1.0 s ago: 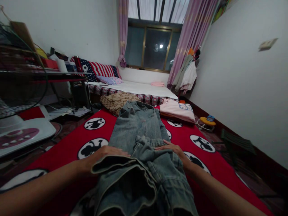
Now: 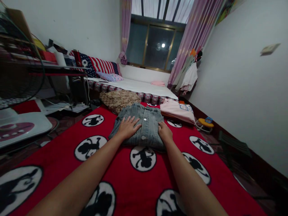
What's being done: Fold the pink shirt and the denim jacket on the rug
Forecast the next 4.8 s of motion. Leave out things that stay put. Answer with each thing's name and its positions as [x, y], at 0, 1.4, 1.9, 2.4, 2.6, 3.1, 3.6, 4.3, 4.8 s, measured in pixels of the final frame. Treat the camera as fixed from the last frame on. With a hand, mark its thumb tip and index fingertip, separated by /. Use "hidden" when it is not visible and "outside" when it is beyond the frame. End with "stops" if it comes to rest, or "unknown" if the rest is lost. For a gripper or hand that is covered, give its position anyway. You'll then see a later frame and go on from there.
left hand: [141, 125]/[139, 118] [146, 115]/[143, 112] [145, 118]/[148, 118] [144, 119]/[147, 118] [145, 119]/[147, 119] [147, 122]/[148, 120] [133, 122]/[130, 117] [117, 113]/[118, 117] [105, 108]/[112, 109]
right hand: [159, 126]/[158, 122] [161, 128]/[161, 119] [163, 115]/[161, 118] [159, 118]/[161, 117] [159, 117]/[160, 113] [151, 124]/[152, 120] [139, 143]/[141, 126] [143, 138]/[139, 130] unknown

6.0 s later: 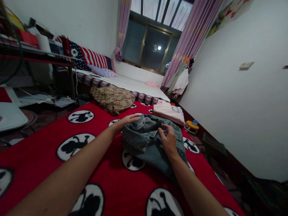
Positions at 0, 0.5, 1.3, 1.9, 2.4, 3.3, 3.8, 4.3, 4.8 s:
blue denim jacket: [155, 143] [160, 146] [162, 148] [160, 148] [156, 147] [160, 145] [159, 144] [158, 110] [171, 105]
left hand: [142, 119]/[144, 118] [149, 149]/[166, 160] [147, 138]/[161, 145] [149, 131]/[150, 128] [148, 137]/[151, 132] [145, 128]/[141, 121] [139, 122]/[139, 119] [121, 118]/[121, 115] [126, 121]/[125, 118]
right hand: [161, 128]/[162, 126] [165, 128]/[165, 113] [161, 121]/[158, 119] [158, 114]/[157, 112] [154, 115]/[153, 111] [178, 135]/[179, 137] [172, 137]/[176, 130] [165, 88]/[167, 84] [181, 94]/[183, 92]

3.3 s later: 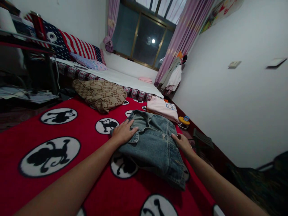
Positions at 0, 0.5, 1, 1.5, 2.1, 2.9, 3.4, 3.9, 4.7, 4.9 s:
blue denim jacket: [153, 144] [153, 143] [152, 107] [165, 102] [164, 109] stops
tan monogram-patterned garment: [100, 95] [100, 95] [100, 95] [100, 95] [100, 95] [100, 95] [101, 94] [98, 87] [111, 159] [92, 152]
left hand: [137, 127]/[133, 120] [131, 121]/[130, 118] [111, 117]/[111, 114] [116, 120]/[115, 116] [118, 122]/[119, 119] [113, 116]/[113, 109] [103, 100]/[91, 97] [100, 83]/[98, 64] [169, 130]/[170, 128] [154, 124]/[152, 123]
right hand: [172, 134]/[173, 135] [166, 136]/[171, 129] [160, 83]/[162, 79] [176, 91]/[178, 88] [155, 108]/[158, 104] [139, 127]/[137, 127] [139, 126]/[136, 128] [150, 121]/[146, 121] unknown

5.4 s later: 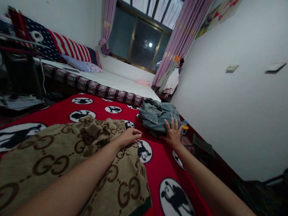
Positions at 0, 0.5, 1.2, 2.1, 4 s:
tan monogram-patterned garment: [76, 168] [76, 168] [76, 168] [76, 168] [131, 126]
left hand: [144, 137]/[143, 136] [144, 138]/[144, 137] [143, 137]/[145, 137] [141, 134]/[142, 135] [79, 121]/[71, 103]
right hand: [162, 133]/[166, 120] [165, 110]/[165, 106] [158, 118]/[157, 112] [139, 139]/[143, 132] [170, 133]/[168, 128]

